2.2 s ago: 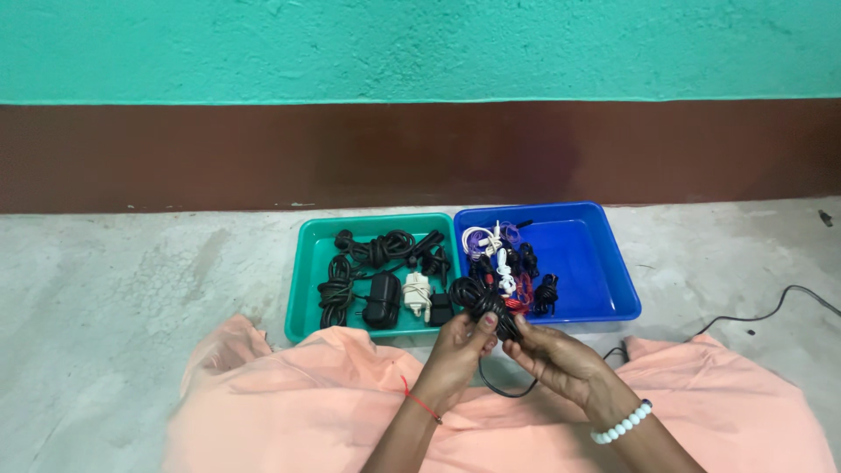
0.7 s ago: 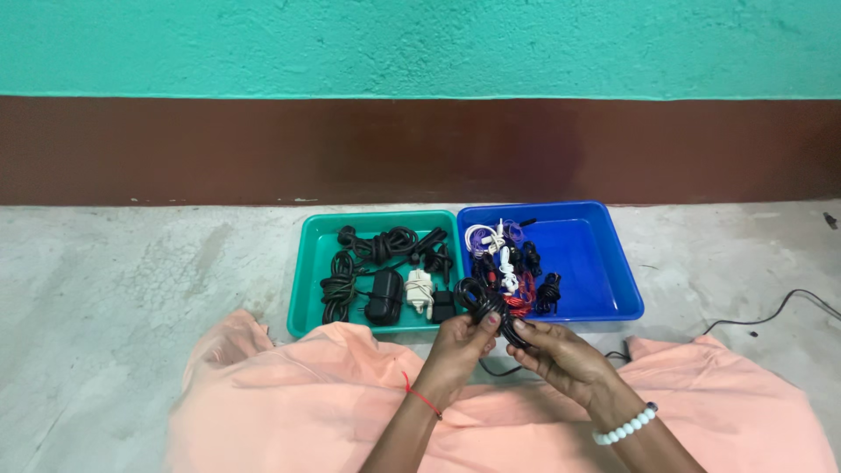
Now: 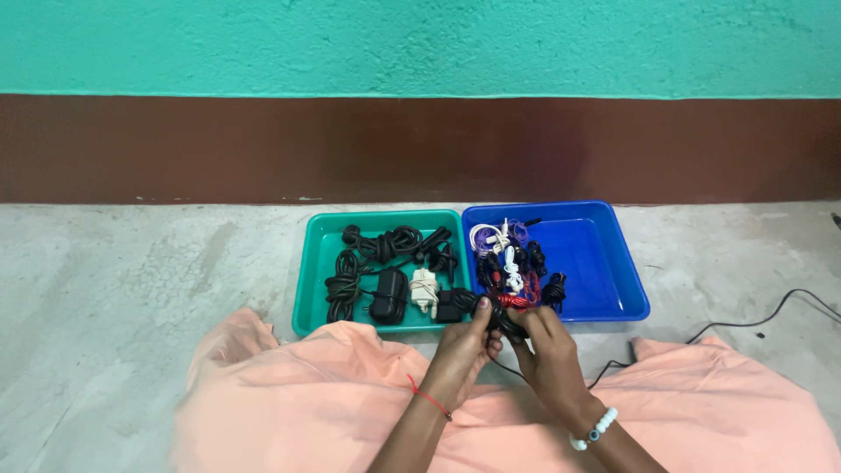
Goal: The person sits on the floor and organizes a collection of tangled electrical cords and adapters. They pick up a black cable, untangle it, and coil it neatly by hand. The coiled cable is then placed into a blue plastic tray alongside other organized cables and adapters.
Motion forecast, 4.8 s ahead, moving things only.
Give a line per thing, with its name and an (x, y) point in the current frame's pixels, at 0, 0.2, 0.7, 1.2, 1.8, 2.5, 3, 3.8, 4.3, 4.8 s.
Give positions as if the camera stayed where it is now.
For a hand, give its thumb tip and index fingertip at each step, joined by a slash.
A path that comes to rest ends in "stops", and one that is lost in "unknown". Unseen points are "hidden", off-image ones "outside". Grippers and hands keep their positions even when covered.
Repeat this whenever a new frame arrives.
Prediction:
long black cable wound into a bundle: (493, 317) (496, 320) (502, 313) (514, 307) (531, 342) (517, 338) (522, 305) (543, 358) (544, 374) (525, 303)
left hand: (483, 307)/(496, 331) (488, 308)/(497, 334) (499, 315)/(508, 338) (501, 319)/(510, 340) (520, 349)/(508, 346) (503, 329)/(508, 323) (500, 317)/(504, 328) (519, 345)/(515, 343) (518, 346)/(525, 344) (509, 316)/(518, 319)
right hand: (514, 337)/(511, 313) (514, 348)/(516, 317) (532, 329)/(519, 336) (526, 327)/(538, 313) (537, 350)/(530, 326) (553, 336)/(537, 321) (548, 312)/(545, 297) (566, 352)/(554, 341) (573, 361)/(555, 350) (556, 317)/(540, 315)

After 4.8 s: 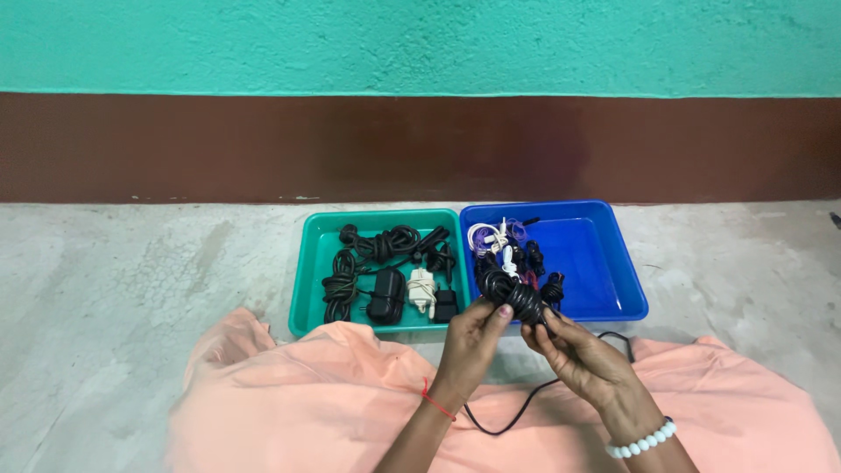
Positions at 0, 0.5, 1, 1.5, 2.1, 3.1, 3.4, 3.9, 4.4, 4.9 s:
long black cable wound into a bundle: (520, 300) (517, 313) (509, 314) (509, 319) (514, 318) (498, 321) (509, 325) (505, 317) (494, 308) (485, 306)
left hand: (505, 313)/(514, 316) (503, 315)/(504, 336) (490, 320)/(497, 338) (492, 314)/(490, 339) (497, 319)/(496, 345) (488, 309)/(493, 349) (500, 319)/(495, 351) (489, 313)/(497, 338) (475, 305)/(485, 332) (477, 297)/(481, 325)
right hand: (552, 314)/(536, 312) (544, 324)/(536, 313) (537, 330)/(536, 314) (532, 346)/(531, 332) (529, 336)/(515, 343) (520, 345)/(511, 305) (529, 328)/(505, 332) (518, 328)/(504, 329) (493, 325)/(508, 287) (482, 327)/(492, 285)

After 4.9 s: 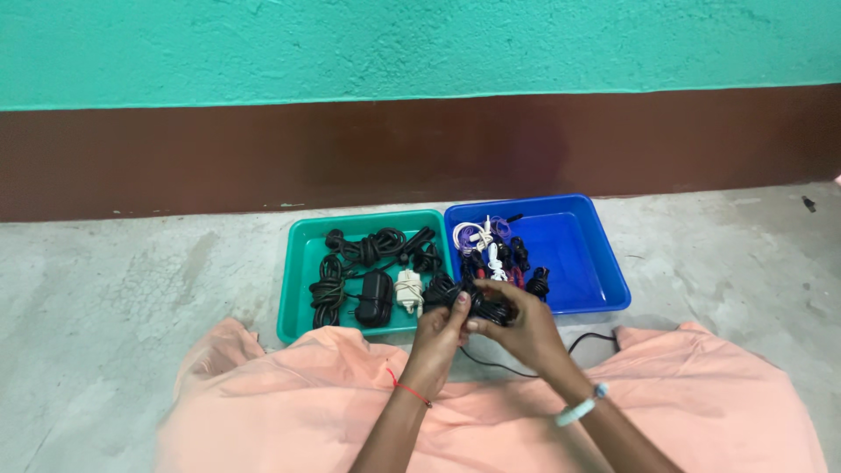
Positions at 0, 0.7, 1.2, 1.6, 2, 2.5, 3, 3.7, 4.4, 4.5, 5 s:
long black cable wound into a bundle: (473, 304) (489, 294) (512, 323) (499, 344) (507, 277) (518, 317) (518, 333) (510, 308) (496, 293) (497, 278) (525, 259)
left hand: (464, 295)/(470, 323) (482, 305)/(483, 336) (495, 327)/(488, 327) (489, 313)/(493, 310) (492, 311)/(499, 312) (491, 323)/(486, 320) (500, 310)/(506, 308) (506, 335)/(496, 340) (486, 290)/(490, 282) (495, 290)/(498, 285) (518, 279)/(515, 281)
right hand: (470, 324)/(479, 282) (493, 311)/(502, 283) (513, 338)/(500, 305) (524, 350)/(503, 323) (526, 293)/(520, 268) (530, 324)/(521, 297) (542, 336)/(520, 319) (519, 318)/(520, 290) (522, 292)/(505, 281) (524, 283)/(510, 269) (535, 271)/(539, 244)

